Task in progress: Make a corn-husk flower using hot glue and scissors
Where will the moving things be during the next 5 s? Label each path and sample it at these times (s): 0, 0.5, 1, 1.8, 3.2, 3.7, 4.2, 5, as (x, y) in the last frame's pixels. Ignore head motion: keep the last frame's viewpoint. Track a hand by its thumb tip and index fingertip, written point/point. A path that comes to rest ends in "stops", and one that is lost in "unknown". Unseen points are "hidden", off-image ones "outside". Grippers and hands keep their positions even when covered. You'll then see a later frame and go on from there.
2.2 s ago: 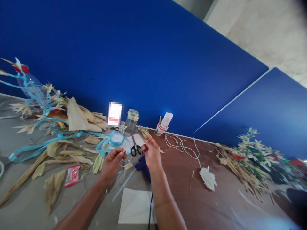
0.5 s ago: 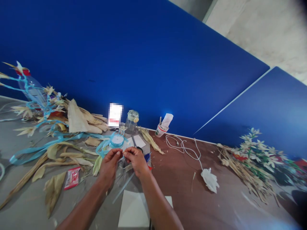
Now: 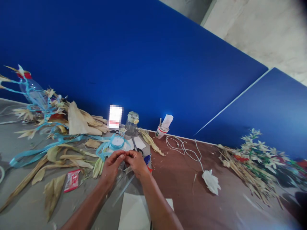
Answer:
small corn husk piece: (124, 155) (126, 155) (124, 155) (121, 155) (122, 158) (124, 152) (124, 148) (119, 159)
left hand: (125, 155)/(125, 153) (126, 155)/(125, 157) (127, 156)/(127, 157) (122, 154)/(122, 156) (123, 155)/(121, 154) (122, 154)/(120, 153) (118, 152)/(119, 155) (112, 152)/(112, 152)
right hand: (121, 156)/(123, 159) (127, 154)/(125, 152) (123, 155)/(125, 154) (131, 155)/(129, 150) (123, 157)/(123, 161) (126, 152)/(125, 155) (127, 146)/(126, 149) (123, 158)/(120, 159)

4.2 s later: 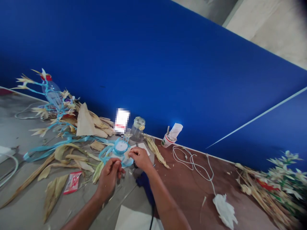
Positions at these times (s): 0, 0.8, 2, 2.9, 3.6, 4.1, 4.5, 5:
black-handled scissors: (136, 157) (136, 157) (136, 157) (136, 157) (136, 157) (135, 162) (134, 160) (141, 161)
small corn husk piece: (127, 155) (120, 166) (122, 165) (125, 163) (123, 163) stops
left hand: (120, 160)/(121, 162) (114, 158)/(114, 158) (120, 160)/(120, 163) (125, 163)/(125, 166) (125, 163)/(124, 161) (123, 162)/(119, 162) (123, 163)/(123, 162) (124, 163)/(123, 159)
right hand: (130, 153)/(128, 156) (125, 165)/(122, 166) (131, 163)/(129, 167) (128, 163)/(127, 167) (150, 182)/(149, 180) (140, 163)/(142, 161) (138, 162)/(141, 156) (146, 159)/(146, 156)

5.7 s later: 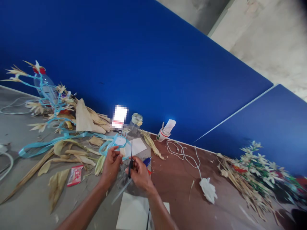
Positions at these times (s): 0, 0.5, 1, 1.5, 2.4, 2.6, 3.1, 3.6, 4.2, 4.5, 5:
black-handled scissors: (131, 162) (127, 164) (127, 165) (126, 165) (128, 165) (129, 166) (148, 155) (149, 156) (148, 157) (148, 157) (142, 159)
small corn husk piece: (122, 151) (120, 151) (121, 151) (121, 152) (122, 152) (122, 152) (134, 161) (137, 162) (133, 161) (134, 159) (128, 158)
left hand: (124, 153)/(119, 147) (122, 152)/(117, 148) (124, 153)/(120, 149) (123, 153)/(119, 150) (124, 153)/(120, 150) (125, 153)/(121, 150) (134, 164)/(133, 157) (137, 165)/(136, 162) (132, 159)/(130, 164) (133, 160)/(131, 160) (130, 158)/(128, 158)
right hand: (126, 170)/(127, 159) (120, 178)/(121, 167) (122, 177)/(121, 167) (123, 176)/(120, 167) (126, 176)/(122, 168) (126, 176)/(122, 168) (137, 161)/(141, 154) (139, 159)/(144, 153) (138, 160)/(143, 154) (139, 159)/(144, 155) (133, 163)/(137, 156)

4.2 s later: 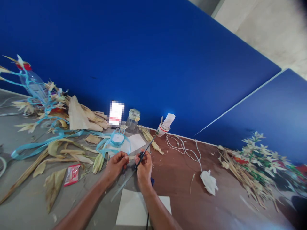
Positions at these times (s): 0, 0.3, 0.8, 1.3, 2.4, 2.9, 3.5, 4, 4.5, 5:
black-handled scissors: (142, 155) (142, 156) (137, 158) (128, 163) (124, 165) (124, 165) (124, 165) (124, 165) (124, 165) (133, 162)
small corn husk piece: (131, 158) (131, 156) (125, 155) (119, 152) stops
left hand: (130, 156)/(128, 161) (130, 157)/(129, 157) (127, 155)/(126, 155) (122, 150)/(119, 146) (121, 150)/(118, 150) (120, 150)/(118, 150) (120, 150)/(118, 150) (120, 150)/(118, 150) (120, 149)/(118, 148) (120, 150)/(118, 151)
right hand: (136, 157)/(141, 151) (137, 156)/(142, 151) (131, 159)/(135, 153) (123, 172)/(126, 160) (122, 175)/(121, 166) (123, 174)/(121, 166) (124, 174)/(121, 166) (125, 175)/(121, 167) (123, 173)/(122, 167) (126, 166)/(131, 158)

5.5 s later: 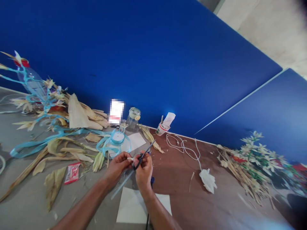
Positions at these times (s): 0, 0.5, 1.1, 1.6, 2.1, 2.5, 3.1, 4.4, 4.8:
black-handled scissors: (141, 157) (142, 156) (128, 161) (126, 162) (125, 162) (125, 162) (125, 163) (134, 156) (133, 145)
small corn husk piece: (131, 160) (131, 160) (125, 155) (124, 154) (124, 153) (124, 153) (123, 153) (124, 154) (122, 150)
left hand: (133, 159)/(130, 160) (133, 160)/(131, 162) (127, 153)/(124, 156) (126, 153)/(123, 156) (125, 152)/(123, 156) (126, 153)/(123, 157) (126, 153)/(123, 156) (126, 153)/(123, 153) (124, 152)/(121, 149)
right hand: (136, 159)/(140, 152) (137, 159)/(140, 151) (126, 169)/(127, 158) (126, 170)/(124, 163) (125, 171)/(123, 164) (126, 171)/(123, 164) (127, 171)/(124, 163) (135, 160)/(135, 152) (134, 147)/(137, 145)

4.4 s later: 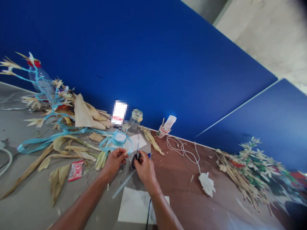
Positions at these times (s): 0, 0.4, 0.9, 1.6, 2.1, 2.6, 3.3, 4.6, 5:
black-handled scissors: (137, 155) (136, 145) stops
small corn husk piece: (126, 153) (124, 150) (126, 148) (136, 145) (138, 144) (130, 152) (127, 155) (131, 157) (130, 151)
left hand: (129, 153)/(126, 153) (127, 152)/(124, 148) (127, 151)/(124, 148) (120, 152)/(121, 149) (118, 152)/(123, 150) (115, 148)/(120, 146) (120, 150)/(123, 150) (125, 156)/(131, 156) (126, 150)/(128, 151)
right hand: (137, 160)/(137, 152) (136, 147)/(139, 146) (127, 147)/(125, 151) (137, 144)/(134, 146) (139, 144)/(137, 145) (131, 151)/(129, 155) (128, 154)/(126, 157) (132, 158)/(131, 162) (133, 150)/(130, 154)

